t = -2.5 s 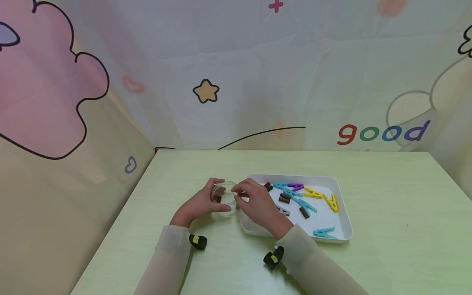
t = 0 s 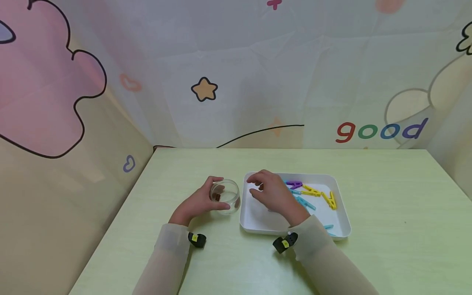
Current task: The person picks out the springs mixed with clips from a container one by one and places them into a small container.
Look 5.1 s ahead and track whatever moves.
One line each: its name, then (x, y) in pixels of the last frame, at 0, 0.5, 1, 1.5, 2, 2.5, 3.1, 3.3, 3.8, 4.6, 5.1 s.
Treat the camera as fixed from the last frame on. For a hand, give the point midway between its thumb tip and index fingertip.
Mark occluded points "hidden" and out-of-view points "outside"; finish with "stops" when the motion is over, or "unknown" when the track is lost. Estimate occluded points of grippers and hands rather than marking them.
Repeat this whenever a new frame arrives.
right hand: (250, 184) (256, 181) (263, 180) (270, 181) (272, 185) (274, 187) (277, 191) (277, 192) (277, 199) stops

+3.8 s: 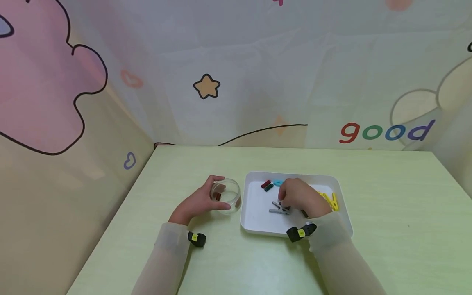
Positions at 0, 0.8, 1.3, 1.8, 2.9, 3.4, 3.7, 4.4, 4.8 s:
short brown spring: (285, 206) (285, 208) (282, 202) (281, 194) (273, 187) (268, 186) (264, 185) (260, 185) (256, 184)
right hand: (279, 200) (280, 203) (280, 201) (278, 197) (267, 188) (262, 186) (260, 186) (255, 184) (252, 184)

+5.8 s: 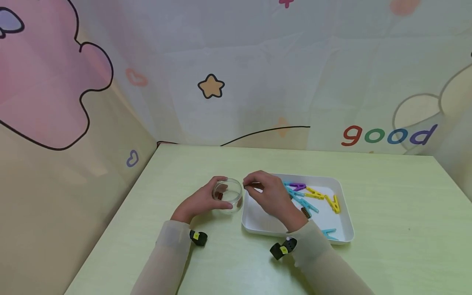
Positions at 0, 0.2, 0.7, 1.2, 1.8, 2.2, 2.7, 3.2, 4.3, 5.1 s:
short brown spring: (251, 185) (249, 186) (246, 188) (243, 189) (241, 191) (240, 192) (240, 192) (239, 193) (232, 209) (232, 209)
right hand: (246, 183) (244, 184) (241, 185) (239, 187) stops

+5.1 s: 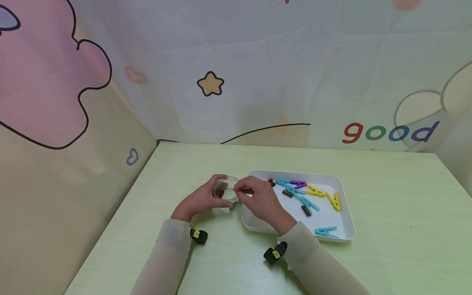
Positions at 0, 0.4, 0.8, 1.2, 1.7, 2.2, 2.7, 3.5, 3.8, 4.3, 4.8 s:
right hand: (238, 188) (239, 187) (242, 185) (247, 181) (255, 182) (263, 181) (268, 184) (277, 188) (279, 189) (284, 191) (287, 192)

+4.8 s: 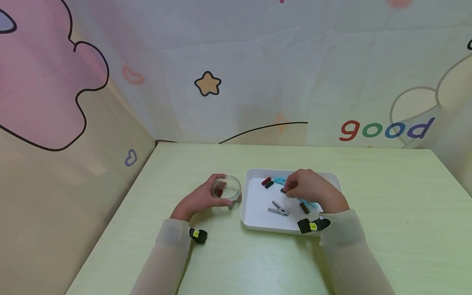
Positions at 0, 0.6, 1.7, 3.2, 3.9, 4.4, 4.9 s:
short brown spring: (305, 208) (305, 208) (307, 207) (309, 208) (307, 210) (294, 206) (286, 208)
right hand: (285, 190) (288, 193) (290, 194) (298, 199) (296, 200) (286, 195) (283, 201)

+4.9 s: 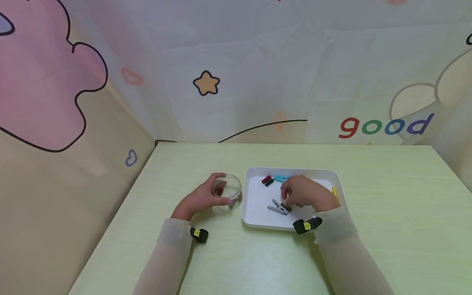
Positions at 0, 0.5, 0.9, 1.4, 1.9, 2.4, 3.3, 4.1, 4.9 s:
short brown spring: (286, 206) (286, 204) (286, 202) (288, 192) (284, 185) (280, 182) (277, 177) (265, 175) (253, 177)
right hand: (283, 199) (284, 203) (284, 203) (284, 196) (280, 188) (275, 185) (271, 175) (260, 174) (249, 175)

